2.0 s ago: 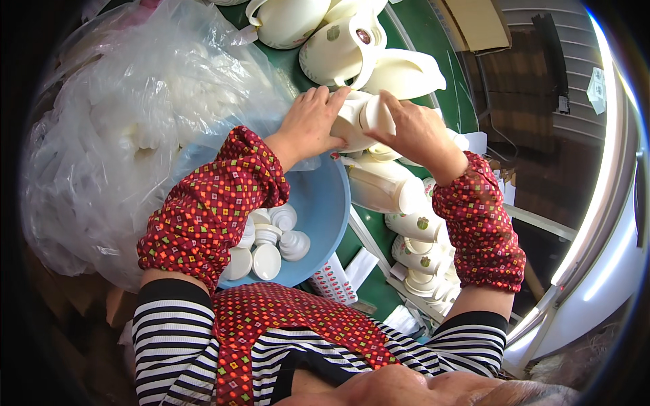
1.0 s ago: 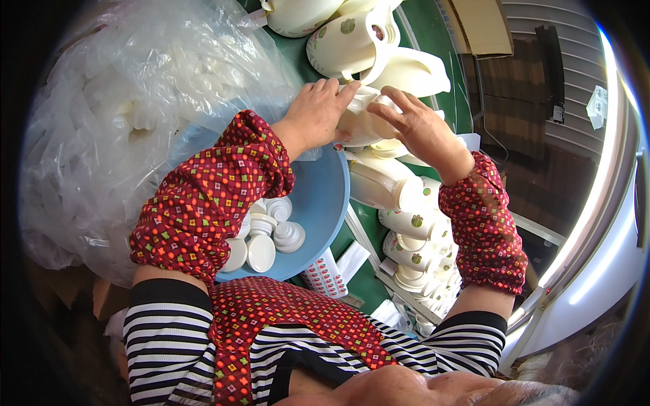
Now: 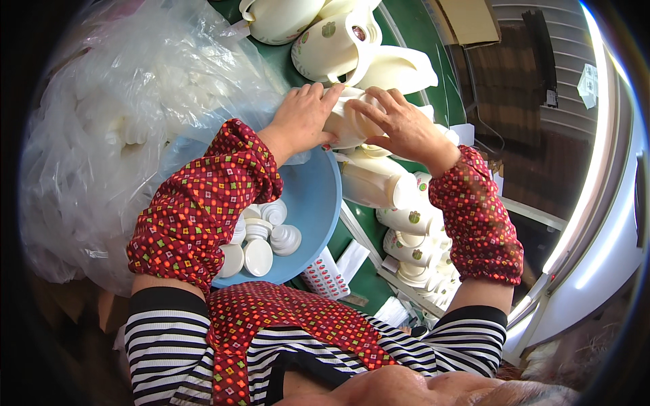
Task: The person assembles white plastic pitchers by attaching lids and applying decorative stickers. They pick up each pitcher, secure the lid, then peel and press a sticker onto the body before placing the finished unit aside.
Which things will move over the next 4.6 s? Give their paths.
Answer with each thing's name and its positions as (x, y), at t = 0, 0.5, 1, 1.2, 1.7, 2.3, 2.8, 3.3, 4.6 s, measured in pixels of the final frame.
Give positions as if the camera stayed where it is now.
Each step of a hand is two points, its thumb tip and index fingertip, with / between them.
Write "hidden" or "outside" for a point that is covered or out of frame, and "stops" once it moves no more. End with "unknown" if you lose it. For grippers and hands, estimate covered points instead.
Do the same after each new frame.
round white lid: (370, 115) (362, 115) (382, 122) stops
round white lid: hidden hidden hidden hidden (280, 248) (438, 74) (429, 74) (425, 75) (426, 82)
round white lid: hidden hidden hidden hidden hidden (305, 167) (358, 36) stops
round white lid: hidden hidden hidden hidden hidden (254, 199) (319, 34) outside outside
left hand: (329, 135)/(341, 86) (325, 132)/(336, 87) (304, 153)/(311, 114) (236, 220)/(241, 190) (239, 211)/(244, 201) (298, 159)/(304, 147) (353, 26)/(333, 18) outside (391, 85)/(387, 66)
right hand: (367, 145)/(352, 102) (348, 128)/(353, 96) (338, 143)/(364, 132) (285, 246)/(279, 229) (280, 245)/(267, 234) (424, 72)/(445, 78) (424, 79)/(430, 60) (422, 96)/(423, 58) (420, 95)/(427, 65)

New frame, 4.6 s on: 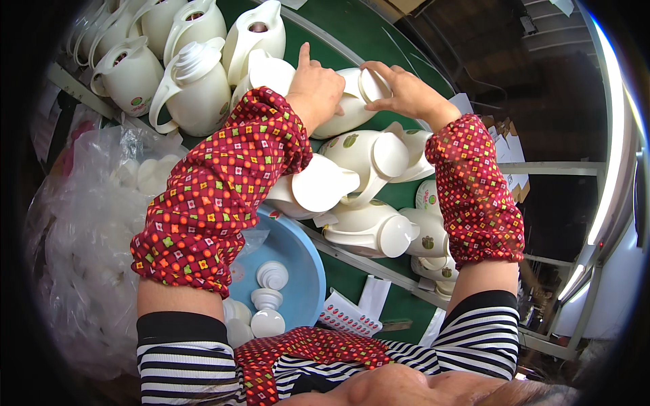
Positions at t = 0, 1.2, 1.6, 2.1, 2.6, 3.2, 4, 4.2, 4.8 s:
round white lid: (272, 75) (287, 83) (290, 82) (291, 88) (293, 86) hidden hidden hidden hidden
round white lid: (193, 61) (193, 61) (193, 61) (193, 61) (193, 61) (198, 64) (199, 69) stops
left hand: (336, 111)/(323, 91) (284, 125)/(254, 68) (289, 129)/(261, 74) (290, 129)/(263, 75) (292, 130)/(264, 77) (216, 95)/(174, 66) (220, 101)/(188, 67) stops
right hand: (372, 106)/(367, 67) (288, 100)/(270, 66) (296, 96)/(274, 57) (292, 113)/(273, 69) (282, 100)/(293, 66) (200, 74)/(236, 31) (199, 86)/(205, 37) (203, 74)/(212, 39) (214, 85)/(197, 40)

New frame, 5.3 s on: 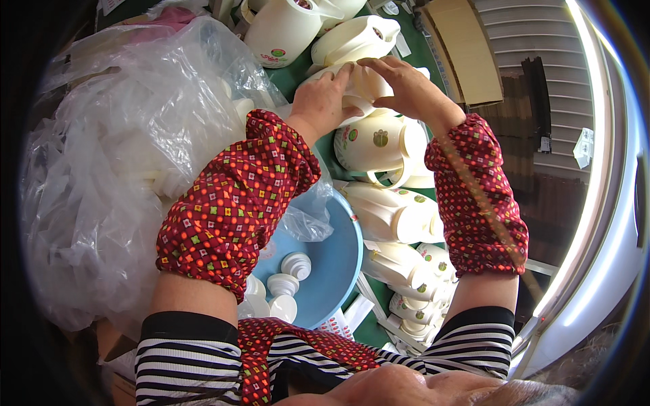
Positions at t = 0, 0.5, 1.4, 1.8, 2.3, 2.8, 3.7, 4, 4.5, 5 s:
round white lid: (370, 83) (367, 81) (393, 97) stops
sheet of red and green stickers: (336, 326) (336, 326) (336, 326) (337, 333) (342, 356) (362, 375) (381, 389) (385, 388) (339, 335) (346, 329)
left hand: (358, 112)/(349, 67) (357, 112)/(350, 69) (357, 118)/(345, 68) (333, 330)/(359, 317) (326, 351)/(340, 338) (346, 365)/(346, 357) (367, 364)/(362, 356) (371, 364)/(365, 357) (336, 311)/(338, 302) (390, 270)/(385, 262)
right hand: (367, 97)/(368, 59) (360, 98)/(364, 64) (379, 292)/(391, 283) (332, 341)/(348, 332) (351, 356)/(352, 352) (375, 373)/(378, 369) (390, 378)/(409, 371) (384, 373)/(416, 361) (382, 368)/(411, 358) (385, 373)/(412, 366)

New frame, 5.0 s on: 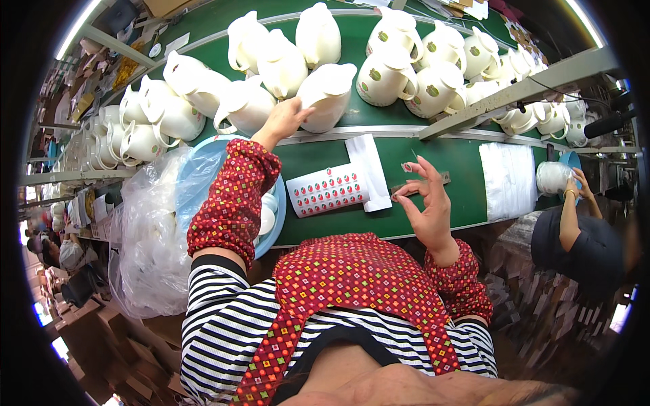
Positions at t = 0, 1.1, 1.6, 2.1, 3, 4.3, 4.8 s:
white plastic pitcher: (325, 98) (327, 219) (329, 219) (337, 130) (344, 89) stops
white plastic pitcher: (318, 37) (318, 37) (318, 37) (318, 37) (321, 33) (329, 211) (325, 214)
small red and green sticker: (395, 196) (339, 246) (339, 239) hidden hidden hidden hidden
small red and green sticker: hidden hidden hidden hidden (395, 184) (352, 241) (340, 239)
left hand: (309, 109)/(302, 111) (331, 154)/(339, 152) (330, 159)/(336, 153) (339, 124)/(350, 127) (325, 38)/(325, 44) (330, 150)/(337, 145) (332, 152)/(340, 146)
right hand: (399, 197)/(417, 158) (348, 243)/(331, 198) (341, 238)/(340, 195) (361, 221)/(395, 157) (396, 193)/(414, 162) (355, 249)/(351, 189) (345, 241)/(343, 176)

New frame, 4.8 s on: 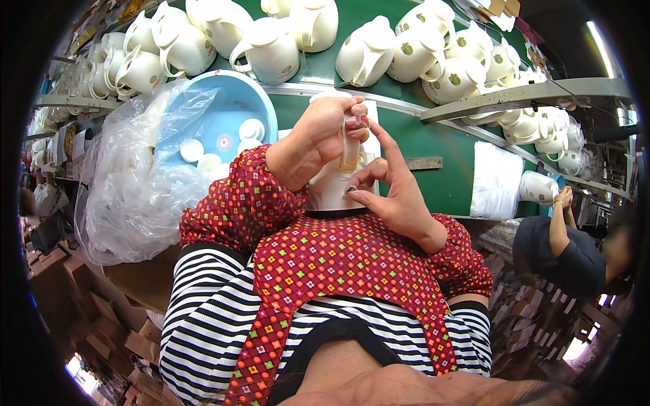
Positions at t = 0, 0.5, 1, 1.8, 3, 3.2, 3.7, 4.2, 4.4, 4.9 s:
white plastic pitcher: (335, 162) (340, 162) (391, 26) (386, 2) (390, 8) stops
white plastic pitcher: (313, 23) (313, 23) (313, 23) (313, 23) (345, 7) (353, 22) (319, 162) (320, 170) (329, 164) outside
small red and green sticker: hidden hidden hidden hidden hidden (403, 155) (332, 193) (329, 197) (331, 196) hidden
left hand: (356, 100)/(364, 98) (357, 106)/(366, 100) (387, 24)/(410, 31) (384, 6)/(377, 17) outside outside (349, 95)/(358, 80) (343, 104)/(350, 85) (346, 102)/(352, 82) outside
right hand: (354, 193)/(369, 123) (343, 193)/(370, 129) (386, 180)/(449, 130) (408, 168)/(429, 144) (409, 183)/(419, 167) (405, 168)/(412, 155) (337, 201)/(340, 192) (326, 207)/(336, 185) (329, 181)/(360, 147) (377, 177)/(387, 168)

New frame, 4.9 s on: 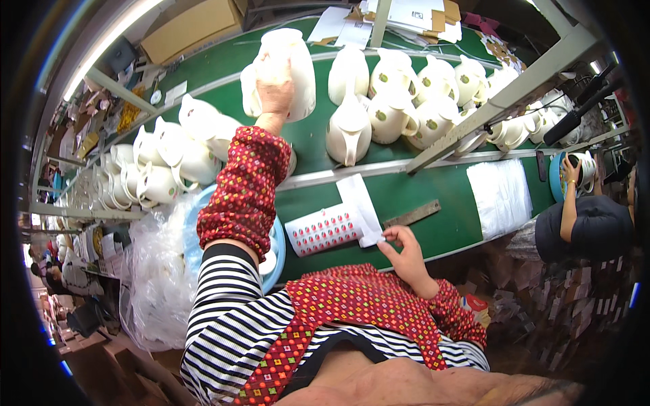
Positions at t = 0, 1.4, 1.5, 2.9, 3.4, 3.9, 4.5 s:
white plastic pitcher: (263, 157) (263, 157) (263, 157) (281, 150) (308, 220) (308, 236) (313, 198)
white plastic pitcher: (286, 74) (306, 96) stops
round white lid: (257, 145) (257, 145) (257, 145) (278, 128) (298, 171) (295, 186) (296, 154)
sheet of red and green stickers: (323, 229) (328, 233) (327, 233) (272, 271) stops
small red and green sticker: hidden hidden hidden (355, 225) (326, 251) (327, 263) (320, 234)
left hand: (289, 65)/(286, 52) (321, 229)/(316, 219) (322, 228)/(317, 221) (280, 151)/(279, 161) (303, 171)/(313, 165) (312, 185)/(319, 180) (300, 166)/(316, 160)
right hand: (379, 246)/(386, 235) (332, 223)/(326, 208) (333, 223)/(327, 210) (360, 226)/(364, 221) (330, 251)/(334, 244) (332, 267)/(331, 256) (330, 257)/(337, 200)

